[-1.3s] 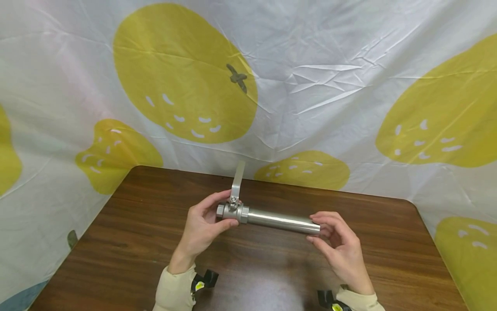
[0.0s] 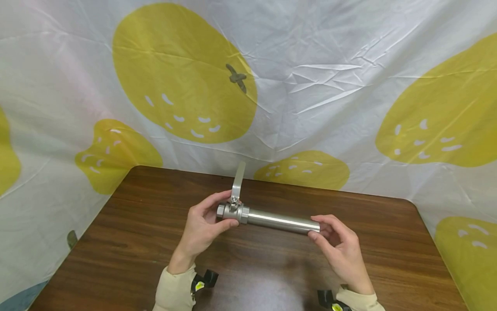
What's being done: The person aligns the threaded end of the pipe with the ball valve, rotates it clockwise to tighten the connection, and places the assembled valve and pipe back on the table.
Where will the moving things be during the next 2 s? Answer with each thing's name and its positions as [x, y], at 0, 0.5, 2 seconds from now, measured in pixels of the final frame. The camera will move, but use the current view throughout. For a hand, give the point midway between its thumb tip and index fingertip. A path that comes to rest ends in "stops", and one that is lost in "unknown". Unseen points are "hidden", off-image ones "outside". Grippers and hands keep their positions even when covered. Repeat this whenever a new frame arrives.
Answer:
left hand: [239, 206] [245, 214] unknown

